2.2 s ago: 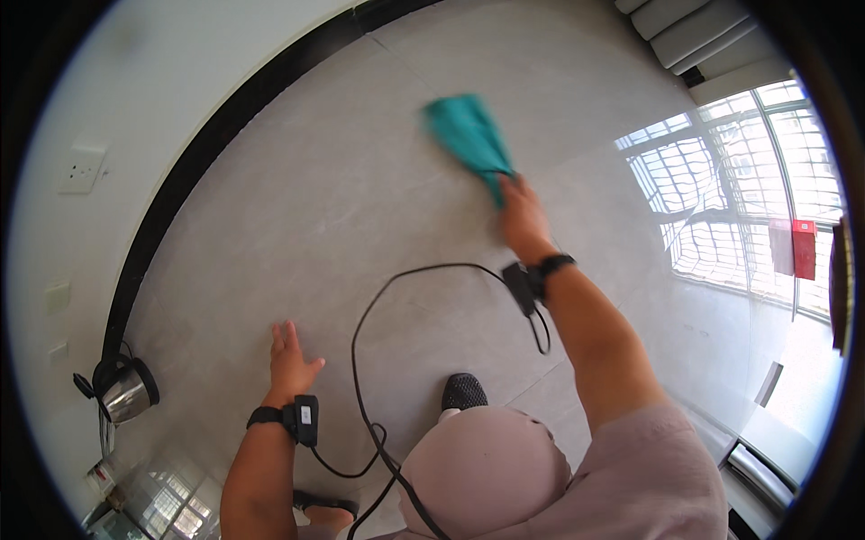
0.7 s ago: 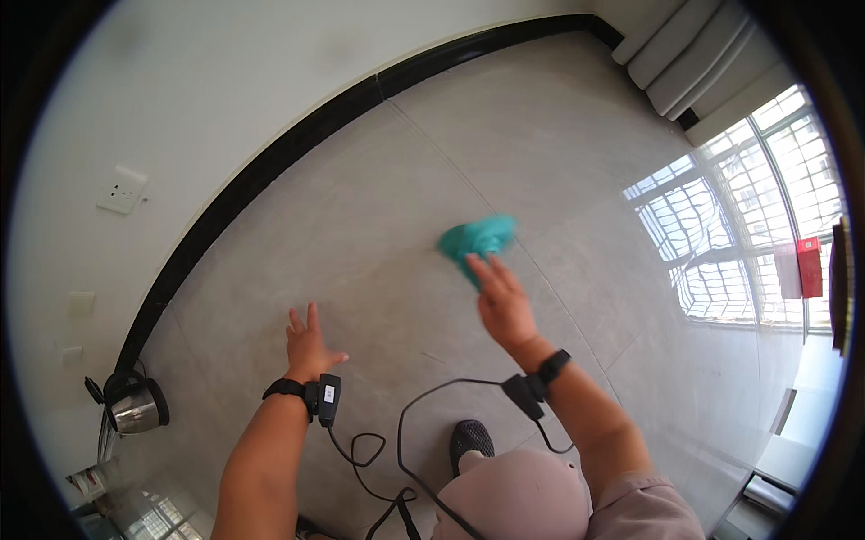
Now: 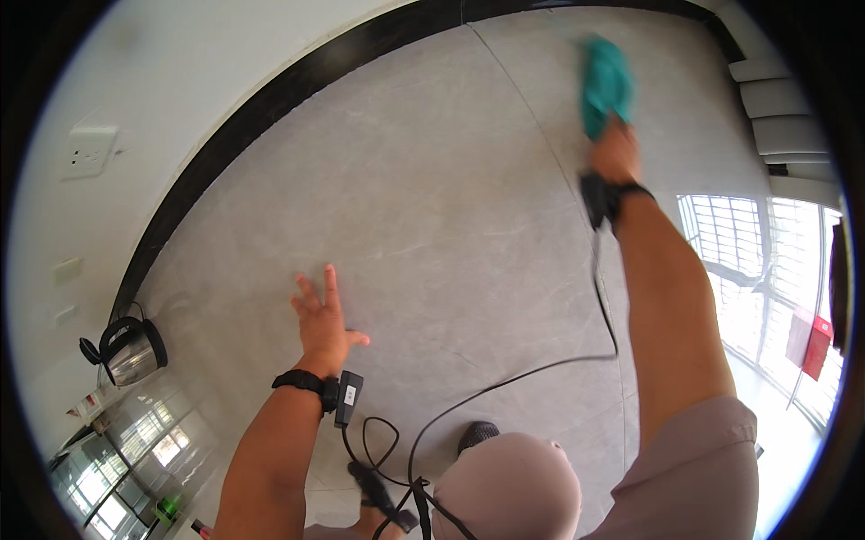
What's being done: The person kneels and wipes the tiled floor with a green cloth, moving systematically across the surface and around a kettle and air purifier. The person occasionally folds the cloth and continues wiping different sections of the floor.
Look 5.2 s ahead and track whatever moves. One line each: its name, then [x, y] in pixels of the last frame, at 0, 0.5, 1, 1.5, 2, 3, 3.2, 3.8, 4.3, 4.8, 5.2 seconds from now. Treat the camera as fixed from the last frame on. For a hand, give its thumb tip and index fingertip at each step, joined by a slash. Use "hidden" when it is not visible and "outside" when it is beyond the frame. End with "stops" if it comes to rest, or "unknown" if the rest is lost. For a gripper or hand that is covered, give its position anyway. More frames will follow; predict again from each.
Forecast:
green cleaning cloth: [605, 85] [661, 376] [686, 278] [430, 73] [443, 95] [546, 53] [640, 109] [486, 136] [684, 196] [543, 63] [676, 171]
left hand: [360, 341]/[327, 265] [368, 333]/[335, 256] [383, 319]/[348, 247] [360, 332]/[327, 258] [363, 324]/[323, 286] [577, 85]/[558, 55] [649, 130]/[651, 101] [483, 102]/[462, 87] [677, 200]/[668, 189] [561, 80]/[547, 66] [662, 179]/[665, 172]
right hand: [601, 143]/[608, 130] [632, 367]/[637, 371] [716, 332]/[701, 297] [497, 101]/[497, 65] [651, 214]/[650, 149] [658, 224]/[639, 166] [660, 219]/[639, 168] [663, 211]/[639, 156] [716, 199]/[710, 192] [771, 205]/[764, 193] [794, 161]/[785, 152]

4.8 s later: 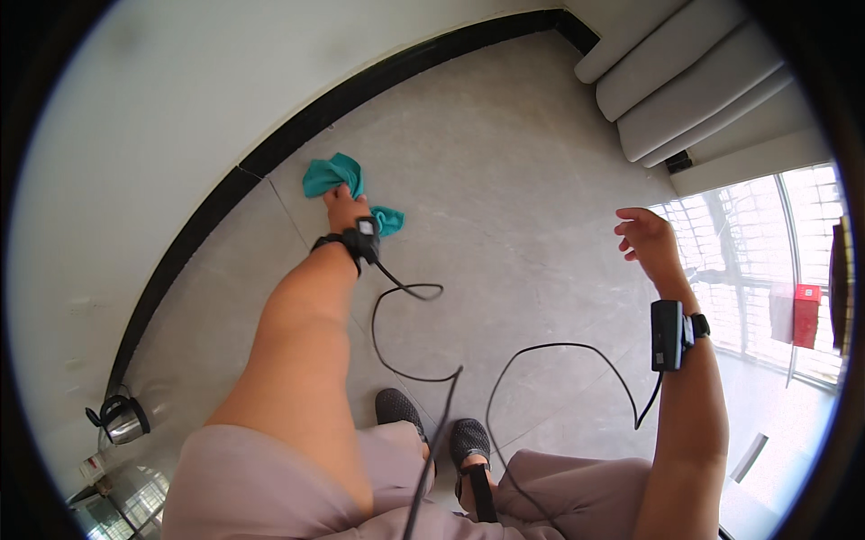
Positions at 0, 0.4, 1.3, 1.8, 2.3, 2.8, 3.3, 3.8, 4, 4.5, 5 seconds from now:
green cleaning cloth: [341, 181] [501, 231] [348, 128] [570, 215] [552, 214] [685, 296] [525, 167] [674, 236] [672, 279] [646, 140] [562, 64]
left hand: [361, 189]/[351, 179] [481, 246]/[490, 236] [365, 146]/[359, 127] [523, 198]/[523, 173] [395, 152]/[386, 136] [397, 153]/[389, 135] unknown
right hand: [626, 227]/[616, 216] [632, 159]/[622, 152] [597, 221]/[618, 213] [598, 232]/[613, 211] [560, 233]/[553, 212] [678, 286]/[682, 288] [534, 212]/[518, 193] [674, 262]/[682, 251] [657, 267]/[668, 262] [602, 121]/[605, 111] [590, 71]/[594, 62]

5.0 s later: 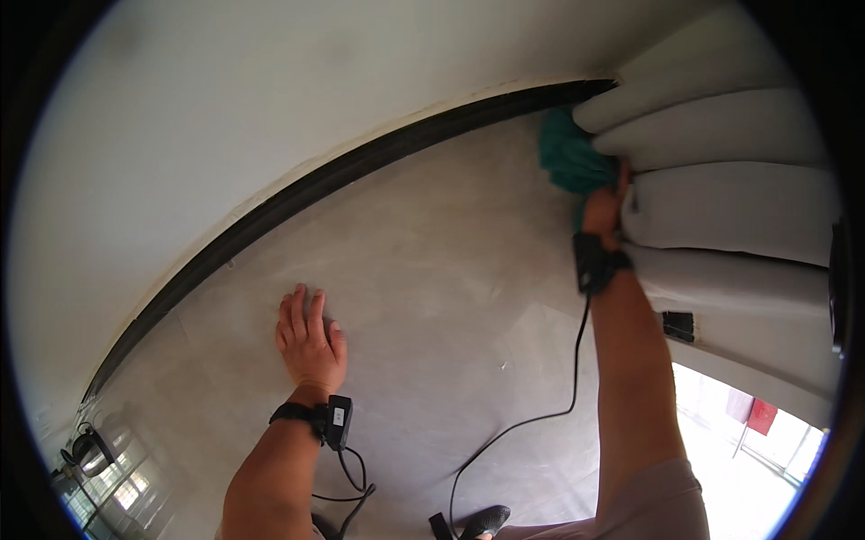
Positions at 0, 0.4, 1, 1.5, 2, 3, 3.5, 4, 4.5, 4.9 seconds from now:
green cleaning cloth: [573, 158] [560, 130] [607, 166] [499, 155] [531, 174] [557, 203] [429, 486] [446, 362] [454, 491] [603, 449]
left hand: [332, 326]/[320, 293] [337, 329]/[324, 297] [336, 328]/[323, 295] [336, 327]/[324, 294] [339, 323]/[328, 290] [340, 299]/[330, 271] [345, 293]/[333, 265] [346, 287]/[335, 261] stops
right hand: [609, 178]/[619, 162] [550, 119]/[563, 112] [605, 172]/[625, 171] [508, 182]/[498, 153] [559, 193]/[561, 171] [588, 235]/[580, 210] [474, 491]/[453, 479] [418, 389]/[397, 376] [477, 501]/[477, 488] [613, 445]/[626, 431]

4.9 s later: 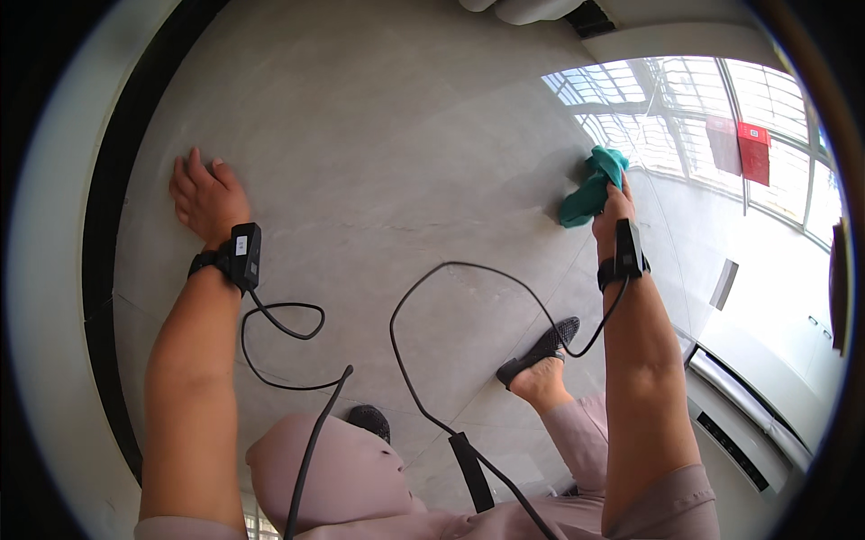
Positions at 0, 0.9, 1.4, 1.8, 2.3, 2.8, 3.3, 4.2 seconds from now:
green cleaning cloth: [595, 186] [473, 307] [430, 315] [346, 201] [482, 306] [360, 120] [546, 274] [514, 188]
left hand: [216, 161]/[193, 150] [217, 145]/[192, 132] [361, 286]/[352, 239] [343, 192]/[338, 159] [457, 316]/[472, 316] [371, 99]/[360, 79] [526, 290]/[538, 293] [486, 198]/[501, 196]
right hand: [605, 181]/[611, 162] [490, 342]/[492, 311] [418, 350]/[432, 305] [441, 311]/[455, 277] [541, 327]/[547, 314] [546, 328]/[564, 319] [546, 333]/[566, 323] [536, 325]/[556, 313]

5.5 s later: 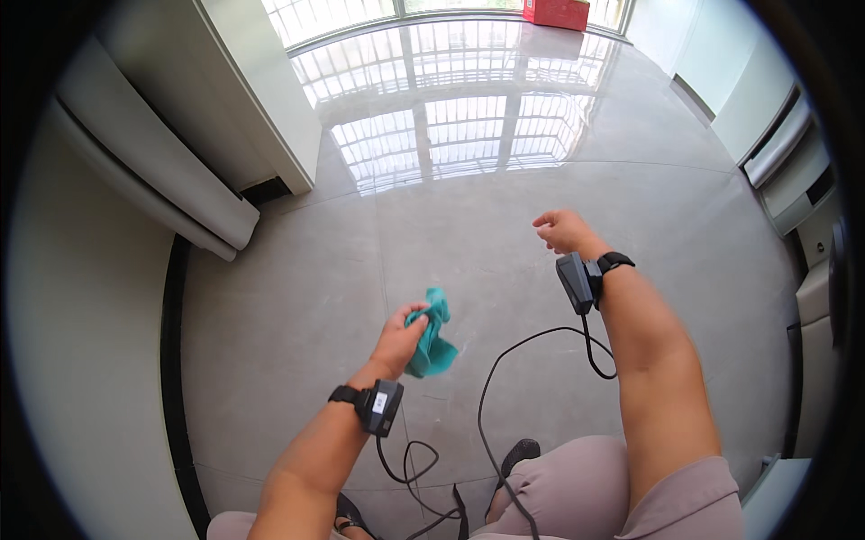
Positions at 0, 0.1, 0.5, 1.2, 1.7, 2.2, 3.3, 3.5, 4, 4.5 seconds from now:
green cleaning cloth: [430, 335] [440, 262] [467, 186] [556, 239] [566, 254] [562, 262] [543, 287] [544, 290] [538, 304] [526, 320]
left hand: [433, 323]/[435, 314] [434, 237]/[435, 230] [462, 141]/[458, 139] [557, 204]/[559, 204] [524, 249]/[531, 234] [531, 220]/[526, 222] [514, 263]/[520, 251] [502, 307]/[512, 292] [487, 307]/[487, 305] [508, 273]/[509, 269]
right hand: [543, 236]/[538, 230] [541, 274]/[536, 266] [576, 329]/[572, 323] [578, 271]/[578, 263] [608, 285]/[610, 275] [632, 270]/[623, 261] [587, 322]/[585, 320] [566, 342]/[571, 330] [566, 353]/[566, 351] [580, 328]/[584, 317]

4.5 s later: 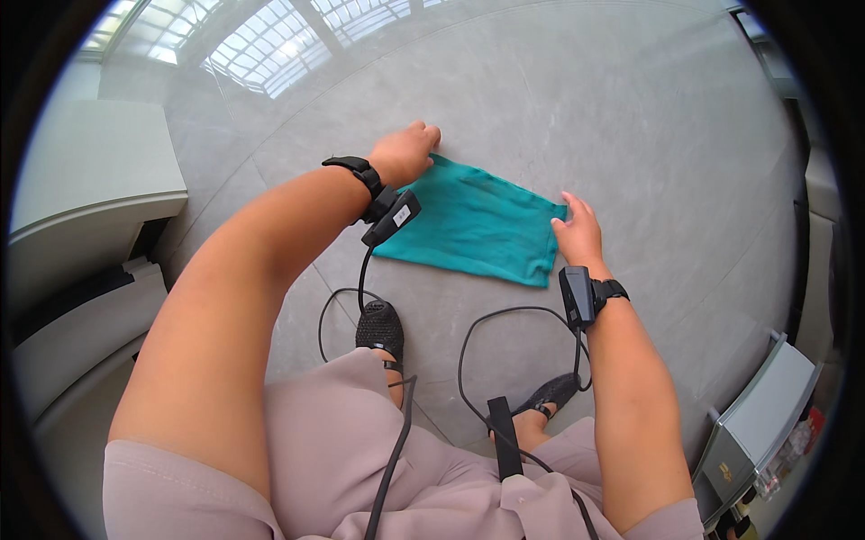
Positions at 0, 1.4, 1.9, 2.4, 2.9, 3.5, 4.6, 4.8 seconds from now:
green cleaning cloth: [473, 224] [468, 155] [461, 197] [460, 198] [420, 193] [424, 211] [391, 167] [421, 215]
left hand: [426, 162]/[426, 153] [338, 28]/[340, 16] [380, 276]/[386, 269] [378, 159]/[369, 137] [375, 152]/[368, 141] [413, 180]/[424, 173] [405, 212]/[418, 187] [424, 241]/[444, 221]
right hand: [559, 217]/[563, 197] [706, 148]/[703, 142] [560, 250]/[562, 243] [533, 227]/[554, 226] [422, 245]/[419, 221] [498, 293]/[496, 284] [492, 286]/[488, 276] [489, 282]/[486, 272]

